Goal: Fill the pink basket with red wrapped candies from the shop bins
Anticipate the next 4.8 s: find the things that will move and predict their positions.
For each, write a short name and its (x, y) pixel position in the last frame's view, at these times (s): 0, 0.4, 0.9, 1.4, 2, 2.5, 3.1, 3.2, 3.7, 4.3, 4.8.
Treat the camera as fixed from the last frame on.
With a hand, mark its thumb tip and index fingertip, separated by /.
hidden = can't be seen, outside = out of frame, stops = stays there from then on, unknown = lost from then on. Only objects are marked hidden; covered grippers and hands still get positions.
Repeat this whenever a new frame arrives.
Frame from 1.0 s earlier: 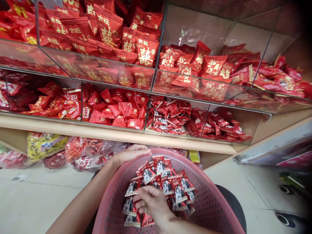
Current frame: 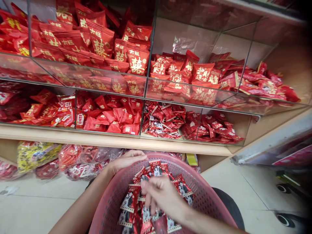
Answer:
red candy packet with couple picture: hidden hidden (170, 134) (168, 131) (168, 129) (165, 143) (149, 166) (149, 167) (152, 166) (170, 156) (180, 177)
left hand: (147, 157)/(149, 162) (147, 157)/(148, 162) (147, 157)/(148, 162) (148, 157)/(148, 162) (148, 157)/(149, 162) (147, 156)/(146, 168) (146, 158)/(148, 164) (146, 159)/(147, 165) (147, 160)/(142, 167) (147, 156)/(151, 160) (147, 155)/(151, 159)
right hand: (141, 181)/(143, 198) (178, 132)/(178, 136) (177, 136)/(175, 138) (173, 133)/(170, 136) (173, 126)/(174, 129) (177, 144)/(177, 145) (159, 179)/(151, 180) (158, 178)/(151, 175) (153, 173)/(155, 182) (172, 163)/(173, 172) (181, 182)/(183, 188)

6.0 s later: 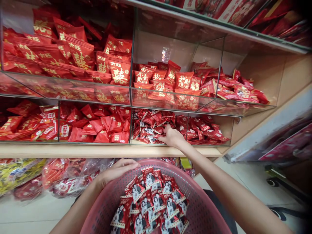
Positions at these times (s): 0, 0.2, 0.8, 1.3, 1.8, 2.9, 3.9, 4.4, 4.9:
pink plastic basket: (154, 204) (154, 201) (155, 200) (162, 205) stops
red candy packet with couple picture: (161, 136) (163, 136) (157, 174) (157, 181) (157, 175) (160, 179) (160, 178) (143, 186) (128, 193)
left hand: (138, 165)/(141, 168) (138, 165)/(142, 168) (141, 173)/(144, 171) (159, 186)/(156, 184) (154, 181)/(153, 174) (159, 188)/(149, 192) (162, 186)/(154, 189) unknown
right hand: (158, 137)/(165, 132) (163, 136)/(168, 132) (163, 165)/(161, 175) (160, 172)/(158, 184) (164, 174)/(161, 171) (167, 169)/(164, 173) (167, 170)/(164, 177) (167, 170)/(164, 177) (167, 172)/(164, 179)

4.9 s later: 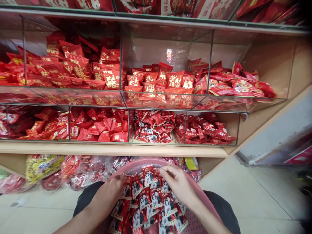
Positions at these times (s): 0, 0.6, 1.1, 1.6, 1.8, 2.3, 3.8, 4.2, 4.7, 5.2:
pink plastic basket: (152, 203) (152, 203) (152, 203) (142, 194) (142, 193) (143, 194) (145, 201) stops
red candy packet with couple picture: hidden hidden hidden hidden hidden hidden (151, 137) (152, 136) (164, 173) (160, 175)
left hand: (121, 185)/(128, 179) (116, 184)/(121, 186) (125, 170)/(123, 173) (118, 175)/(126, 170) (117, 175)/(126, 169) (120, 174)/(128, 171) stops
right hand: (162, 170)/(160, 177) (159, 172)/(158, 180) (159, 171)/(156, 177) (145, 135)/(144, 134) (144, 136)/(143, 131) (145, 138)/(144, 129) (151, 142)/(157, 141) (157, 140)/(159, 136) (164, 169)/(165, 168) (165, 179)/(165, 177)

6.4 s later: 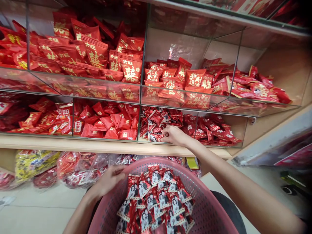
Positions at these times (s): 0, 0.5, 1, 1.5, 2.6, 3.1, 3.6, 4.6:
red candy packet with couple picture: (160, 135) (161, 132) (146, 179) (145, 179) (145, 179) (145, 179) hidden hidden
red candy packet with couple picture: hidden hidden hidden hidden (169, 131) (164, 156) (157, 162) (162, 173)
left hand: (126, 175)/(134, 168) (127, 175)/(134, 170) (126, 176)/(135, 170) (126, 176)/(135, 170) (127, 175)/(135, 170) (127, 174)/(132, 166) (156, 173)/(156, 180) (150, 180)/(149, 193)
right hand: (162, 139)/(164, 139) (168, 128)/(166, 130) (143, 165)/(143, 169) (146, 167)/(145, 167) (171, 128)/(169, 130) (175, 156)/(173, 158) (167, 165)/(165, 168) (172, 172)/(168, 176)

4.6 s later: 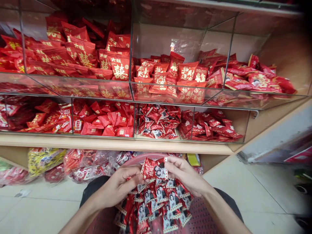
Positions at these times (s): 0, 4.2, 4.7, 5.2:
red candy packet with couple picture: (155, 168) (140, 211) stops
red candy packet with couple picture: hidden (171, 136) (168, 132) (171, 148)
right hand: (165, 167)/(161, 172) (178, 137)/(176, 137) (171, 130)/(173, 134) (183, 156)/(179, 150)

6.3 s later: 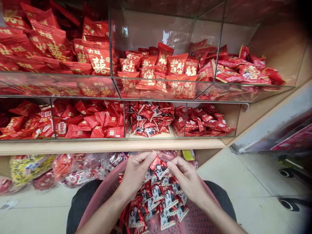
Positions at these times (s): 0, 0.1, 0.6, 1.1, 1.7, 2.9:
red candy packet with couple picture: (159, 167) (159, 167) (158, 168) (165, 161) (164, 162) (170, 165)
left hand: (157, 153)/(164, 151) (156, 153)/(163, 150) (156, 153)/(162, 152) (161, 159)/(162, 155) (159, 159)/(160, 156) (162, 165)/(164, 157)
right hand: (169, 164)/(170, 173) (170, 164)/(171, 173) (165, 167)/(163, 168) (169, 160)/(164, 159) (169, 162)/(163, 159) (179, 168)/(174, 159)

